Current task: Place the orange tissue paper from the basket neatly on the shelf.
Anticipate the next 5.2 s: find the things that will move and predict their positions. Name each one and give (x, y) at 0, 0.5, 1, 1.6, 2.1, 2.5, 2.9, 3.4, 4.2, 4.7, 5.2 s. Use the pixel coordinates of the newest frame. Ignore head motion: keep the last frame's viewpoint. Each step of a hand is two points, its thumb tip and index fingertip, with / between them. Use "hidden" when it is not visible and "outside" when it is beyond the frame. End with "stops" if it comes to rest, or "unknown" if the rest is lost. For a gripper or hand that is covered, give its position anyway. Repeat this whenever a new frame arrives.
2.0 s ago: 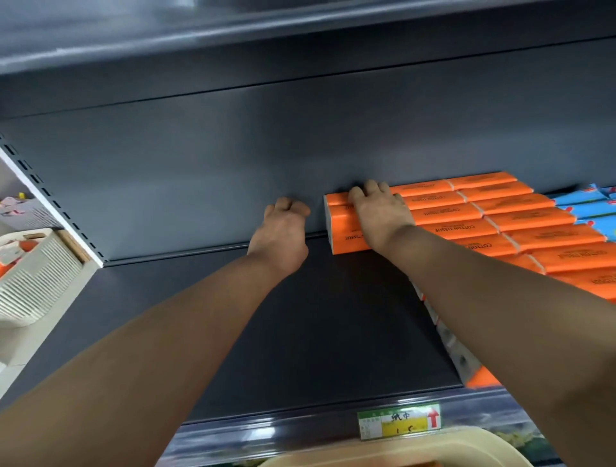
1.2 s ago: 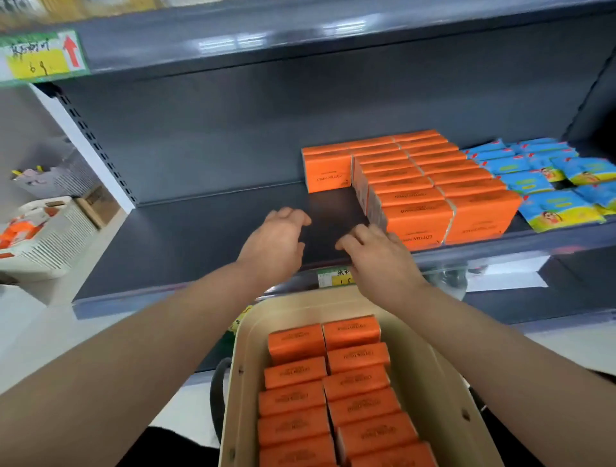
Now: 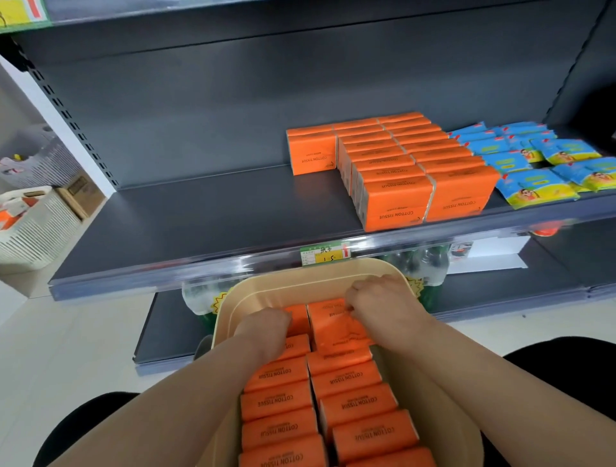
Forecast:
orange tissue pack: (284, 349) (292, 355) (299, 334) (309, 217) (316, 172) (325, 151) (323, 144) stops
orange tissue pack: (343, 328) (355, 336) (363, 326) (388, 194) (389, 141) (378, 139) (363, 134) (329, 173) (322, 166) stops
orange tissue pack: (329, 306) (329, 306) (329, 306) (329, 306) (329, 306) (329, 306) (329, 306) (329, 306) (329, 306) (329, 306) (342, 319)
left hand: (281, 330)/(286, 327) (293, 352)/(291, 343) (298, 322)/(296, 313) (293, 208)/(295, 191) (301, 173)/(307, 153) (307, 151)/(312, 136) (296, 151)/(301, 132) (267, 163)/(278, 138) (265, 155)/(276, 129) (287, 250)/(303, 228) (290, 311)/(305, 294)
right hand: (360, 309)/(353, 309) (361, 334)/(350, 315) (372, 316)/(357, 300) (406, 195)/(390, 166) (412, 126)/(392, 98) (396, 127)/(382, 103) (379, 122)/(365, 96) (342, 156)/(325, 139) (330, 163)/(312, 142) (365, 286)/(345, 269) (361, 305)/(344, 292)

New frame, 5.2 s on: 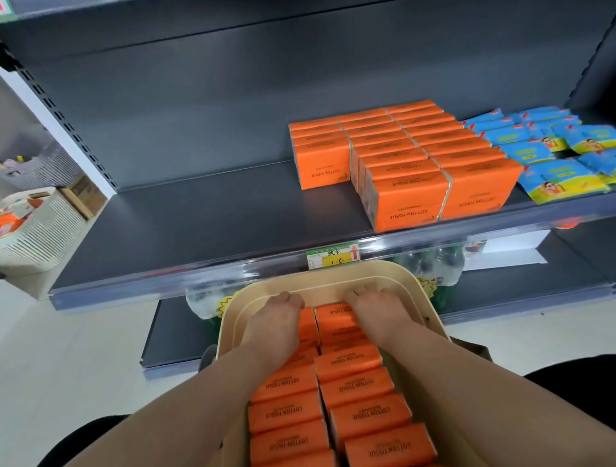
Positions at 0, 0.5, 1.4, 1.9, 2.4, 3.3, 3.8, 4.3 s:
orange tissue pack: (295, 327) (290, 326) (302, 246) (312, 193) (326, 172) (326, 156) stops
orange tissue pack: (342, 321) (343, 318) (368, 255) (398, 151) (395, 149) (387, 144) (334, 166) (328, 189)
left hand: (288, 316)/(304, 297) (274, 318)/(285, 309) (299, 243)/(287, 225) (297, 189)/(297, 169) (307, 174)/(316, 154) (298, 168)/(307, 146) (263, 171)/(276, 141) (270, 183)/(284, 152)
right hand: (361, 307)/(344, 294) (360, 311)/(350, 303) (391, 259)/(382, 231) (429, 143)/(404, 113) (414, 145)/(402, 112) (410, 140)/(394, 113) (355, 153)/(329, 130) (350, 180)/(320, 159)

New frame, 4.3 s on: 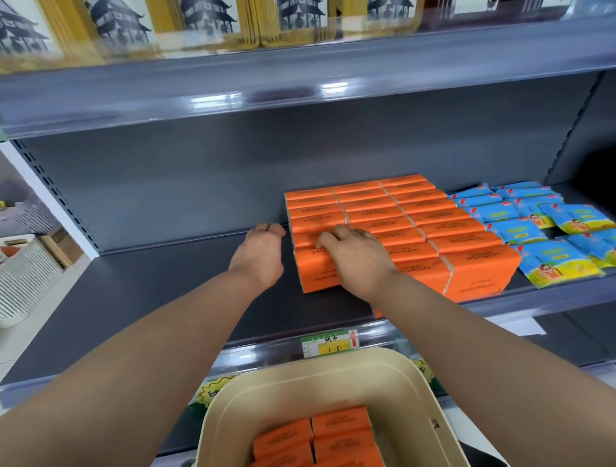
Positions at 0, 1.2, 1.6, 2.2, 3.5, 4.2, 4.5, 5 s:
orange tissue pack: (324, 268) (326, 248) stops
orange tissue pack: outside outside outside outside (325, 299) (337, 276) (330, 268) (330, 268)
orange tissue pack: outside outside outside (342, 459) (414, 352) (401, 331) (369, 318) (334, 298)
left hand: (264, 260)/(279, 226) (278, 263)/(286, 246) (295, 414)/(301, 395) outside (323, 286)/(318, 258) (323, 274)/(329, 242) (301, 257)/(309, 230) (257, 280)/(272, 245)
right hand: (348, 260)/(317, 238) (356, 316)/(335, 291) (345, 438)/(330, 412) (351, 456)/(337, 434) (441, 351)/(405, 312) (428, 338)/(399, 302) (390, 311)/(365, 276) (350, 280)/(323, 261)

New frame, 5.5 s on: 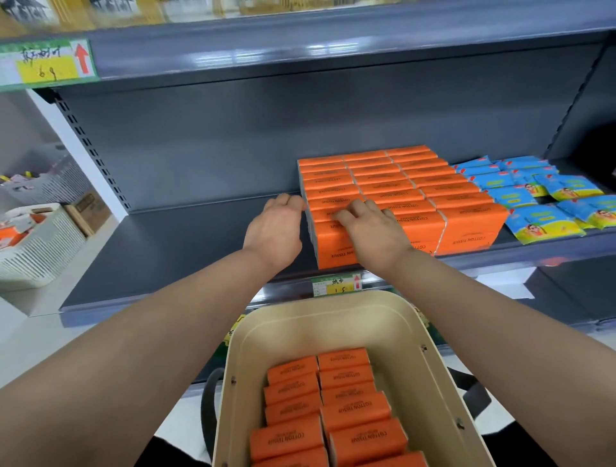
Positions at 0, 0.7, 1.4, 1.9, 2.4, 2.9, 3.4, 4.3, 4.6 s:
orange tissue pack: (286, 437) (286, 437) (289, 431) (296, 404) (279, 278) (267, 218) (273, 182) (273, 167) (273, 167)
orange tissue pack: (356, 412) (356, 412) (358, 396) (373, 372) (383, 282) (348, 176) (336, 168) (286, 153) (275, 183)
left hand: (287, 227)/(300, 202) (309, 412)/(311, 390) (299, 434)/(299, 422) (305, 376)/(290, 364) (275, 273)/(270, 245) (256, 210)/(260, 194) (259, 176)/(265, 163) (236, 175)/(242, 155) (221, 184)/(230, 165)
right hand: (364, 235)/(336, 209) (360, 414)/(345, 380) (360, 385)/(354, 370) (378, 367)/(364, 336) (404, 281)/(378, 243) (364, 173)/(342, 143) (348, 164)/(329, 135) (296, 147)/(281, 125) (280, 178)/(265, 161)

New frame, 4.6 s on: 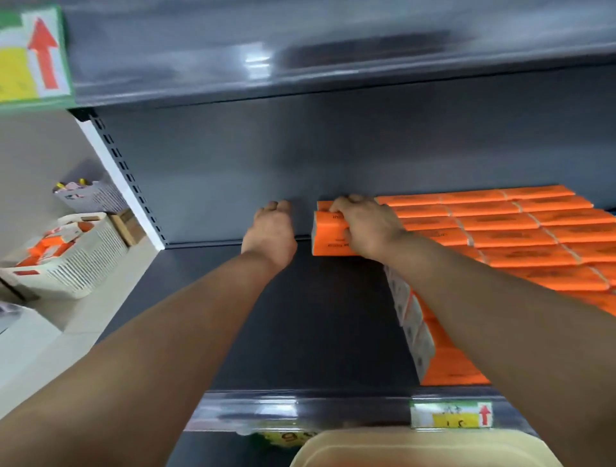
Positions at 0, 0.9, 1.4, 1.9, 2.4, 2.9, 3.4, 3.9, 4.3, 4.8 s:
orange tissue pack: outside outside outside outside outside outside outside (339, 359) (334, 283) (343, 250)
orange tissue pack: outside outside outside outside outside outside (460, 457) (478, 307) (440, 259) (432, 257)
left hand: (274, 234)/(285, 207) (283, 259)/(299, 233) (366, 461)/(380, 418) outside outside outside outside (337, 388)/(351, 335) (320, 288)/(338, 254) (332, 248)/(350, 223)
right hand: (350, 229)/(331, 205) (359, 259)/(341, 228) outside/(432, 466) outside outside outside outside (564, 380)/(551, 306) (494, 269)/(472, 219) (468, 256)/(454, 217)

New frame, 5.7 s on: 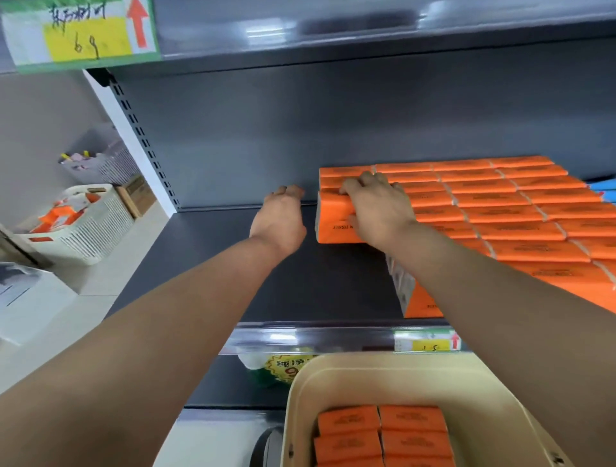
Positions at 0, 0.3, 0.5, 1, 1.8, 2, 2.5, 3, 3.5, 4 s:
orange tissue pack: outside outside outside outside outside outside outside outside (360, 346) (356, 265)
orange tissue pack: outside outside outside outside outside outside outside outside (463, 423) (441, 387)
left hand: (285, 220)/(296, 189) (280, 227)/(292, 198) (277, 235)/(288, 205) (279, 233)/(293, 201) outside outside outside outside (342, 331)/(350, 289) (340, 262)/(343, 232)
right hand: (357, 211)/(348, 187) (363, 219)/(344, 192) (361, 224)/(341, 195) (374, 235)/(357, 203) outside outside outside outside (476, 418)/(451, 374) (453, 381)/(432, 345)

